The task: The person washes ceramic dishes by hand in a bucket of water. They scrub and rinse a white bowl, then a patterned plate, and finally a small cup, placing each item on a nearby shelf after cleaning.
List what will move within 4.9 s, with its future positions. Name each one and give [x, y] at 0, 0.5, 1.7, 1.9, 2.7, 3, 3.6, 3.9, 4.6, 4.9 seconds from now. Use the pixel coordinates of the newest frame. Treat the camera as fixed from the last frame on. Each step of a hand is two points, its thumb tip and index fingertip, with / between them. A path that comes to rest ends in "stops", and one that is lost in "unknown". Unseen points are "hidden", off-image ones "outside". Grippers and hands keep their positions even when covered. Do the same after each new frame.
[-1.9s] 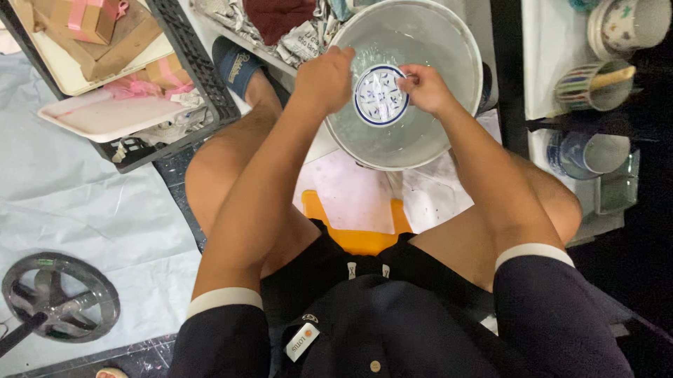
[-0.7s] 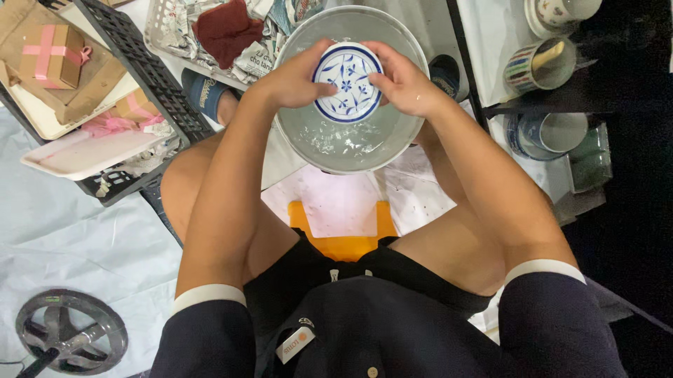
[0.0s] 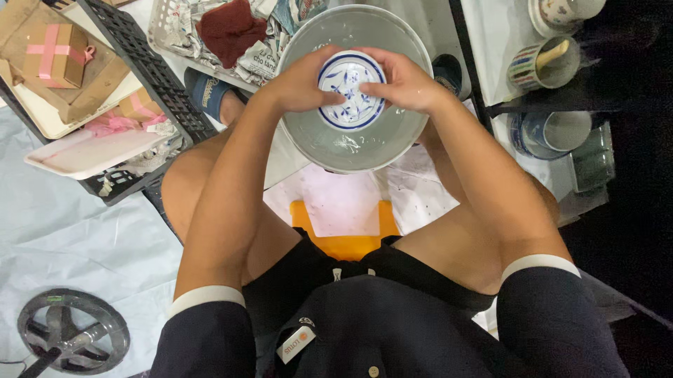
blue and white floral plate: [351, 90] [351, 66] [348, 107] [354, 94] [370, 76] [366, 83] [369, 89] [374, 71] [360, 57] [360, 95]
left hand: [341, 100]/[347, 58] [334, 100]/[326, 75] [331, 91]/[327, 74] [339, 85]/[328, 65] [364, 100]/[357, 58] [357, 71]/[357, 60] [356, 78]/[353, 71] [340, 98]/[336, 75] [331, 108]/[329, 90] [332, 105]/[328, 90]
right hand: [361, 89]/[349, 54] [362, 66]/[351, 55] [363, 93]/[360, 97] [372, 80]/[368, 83] [382, 61]/[379, 53] [386, 59]/[378, 56] [384, 72]/[374, 69] [387, 60]/[384, 51] [375, 53]/[367, 40] [373, 91]/[374, 84]

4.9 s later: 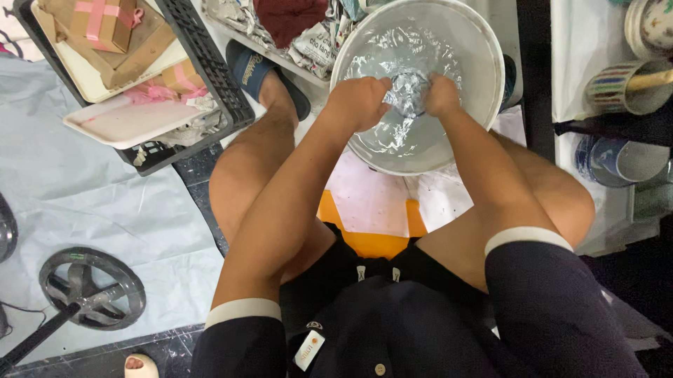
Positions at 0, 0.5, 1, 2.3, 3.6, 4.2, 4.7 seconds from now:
blue and white floral plate: [408, 92] [398, 110] [416, 98] [425, 85] [396, 118] [398, 102] [409, 102]
left hand: [385, 108]/[384, 90] [385, 95]/[380, 73] [413, 98]/[398, 79] [373, 102]/[388, 67] [383, 105]/[382, 87] [387, 79]/[377, 53] [405, 116]/[404, 66]
right hand: [423, 90]/[425, 83] [415, 99]/[408, 93] [438, 81]/[430, 83] [433, 92]/[428, 76] [412, 112]/[406, 104] [422, 93]/[414, 85] [434, 89]/[425, 77]

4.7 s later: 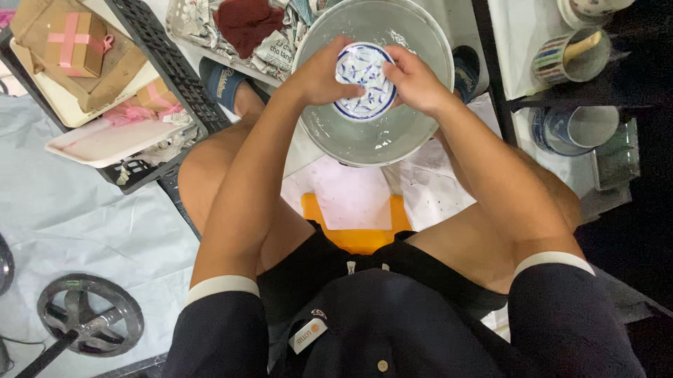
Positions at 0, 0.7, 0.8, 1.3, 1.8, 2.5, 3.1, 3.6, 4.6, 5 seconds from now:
blue and white floral plate: [364, 81] [364, 79] [365, 75] [368, 66] [375, 48] [355, 93] [366, 72] [377, 66] [374, 56] [397, 20]
left hand: [361, 93]/[353, 47] [362, 80]/[359, 47] [360, 61]/[361, 41] [351, 76]/[350, 36] [344, 99]/[344, 70] [333, 82]/[338, 68] [355, 62]/[341, 47] [373, 71]/[360, 45] [359, 48]/[351, 35] [344, 90]/[342, 67]
right hand: [385, 65]/[376, 57] [381, 61]/[374, 49] [383, 57]/[378, 47] [383, 62]/[373, 38] [390, 46]/[381, 31] [366, 79]/[364, 75] [385, 56]/[382, 53] [394, 45]/[394, 40] [386, 50]/[386, 27] [414, 9]/outside

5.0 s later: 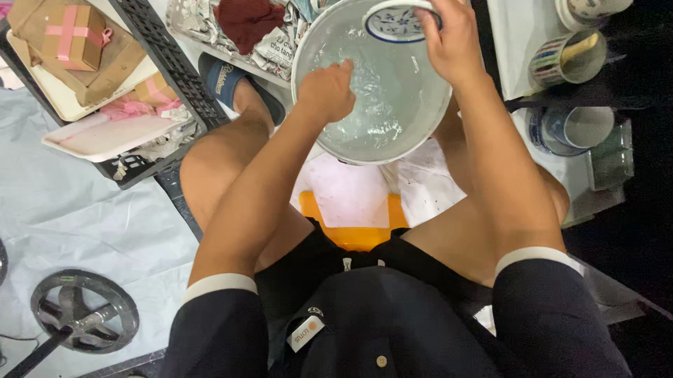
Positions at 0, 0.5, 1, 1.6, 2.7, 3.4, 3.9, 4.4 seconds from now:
blue and white floral plate: [403, 22] [369, 51] [363, 96] [361, 78] [375, 81] [377, 67] [369, 78] [375, 70]
left hand: [348, 91]/[346, 68] [354, 95]/[345, 86] [339, 87]/[338, 76] [350, 58]/[328, 53] [367, 95]/[368, 48] [343, 34]/[360, 34] [336, 27]/[344, 27] [344, 28]/[349, 26]
right hand: [420, 11]/outside [381, 41]/[380, 34] [372, 82]/[375, 83] [383, 62]/[382, 55] [380, 68]/[383, 53] [386, 60]/[382, 40] [381, 74]/[375, 60] [379, 53]/[375, 41]

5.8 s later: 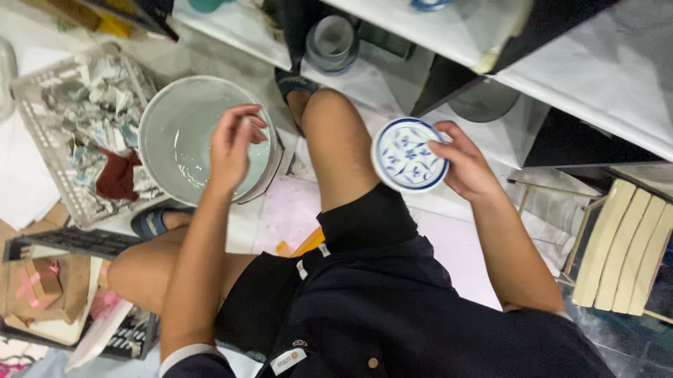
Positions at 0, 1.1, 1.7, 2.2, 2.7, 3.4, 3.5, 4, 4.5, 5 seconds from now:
blue and white floral plate: [411, 155] [445, 83] [488, 99] [488, 99] [488, 99] [488, 99] [488, 99] hidden hidden hidden
small blue cup with white interior: [332, 39] [332, 39] [332, 39] [338, 34] [335, 69] [126, 202] [134, 192] [172, 181] [189, 177] [140, 160]
left hand: [252, 121]/[259, 110] [408, 178]/[415, 162] [386, 171]/[391, 152] [342, 166]/[345, 142] [314, 165]/[295, 138] [146, 216]/[120, 200] [152, 206]/[124, 196] [181, 195]/[163, 181] [193, 192]/[171, 161] [154, 180]/[122, 153]
right hand: [435, 143]/[431, 130] [462, 82]/[472, 66] [399, 131]/[393, 117] [336, 59]/[336, 45] [344, 101]/[335, 90] [122, 212]/[84, 199] [100, 196]/[70, 183] [139, 153]/[128, 139] [162, 147]/[151, 137] [164, 174]/[137, 171]

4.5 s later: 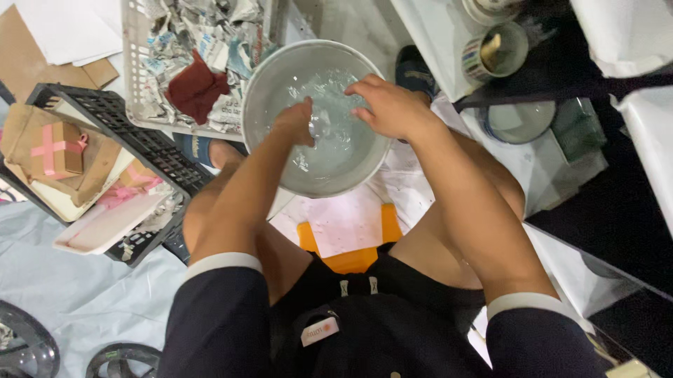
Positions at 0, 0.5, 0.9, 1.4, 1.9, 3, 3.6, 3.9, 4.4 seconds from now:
small blue cup with white interior: [314, 126] [310, 110] [285, 124] [283, 123] [291, 136] [318, 125] [321, 138] [306, 139] [306, 138]
left hand: [309, 143]/[308, 100] [316, 132]/[304, 86] [296, 145]/[281, 100] [298, 144]/[281, 102] [298, 155]/[290, 109] [314, 140]/[309, 117] [322, 160]/[329, 119] [324, 160]/[315, 116] [321, 153]/[318, 110]
right hand: [356, 111]/[349, 93] [333, 134]/[311, 116] [321, 143]/[299, 137] [316, 153]/[291, 136] [335, 135]/[322, 122] [344, 145]/[327, 131] [341, 130]/[325, 114] [341, 139]/[318, 132] [345, 158]/[318, 145]

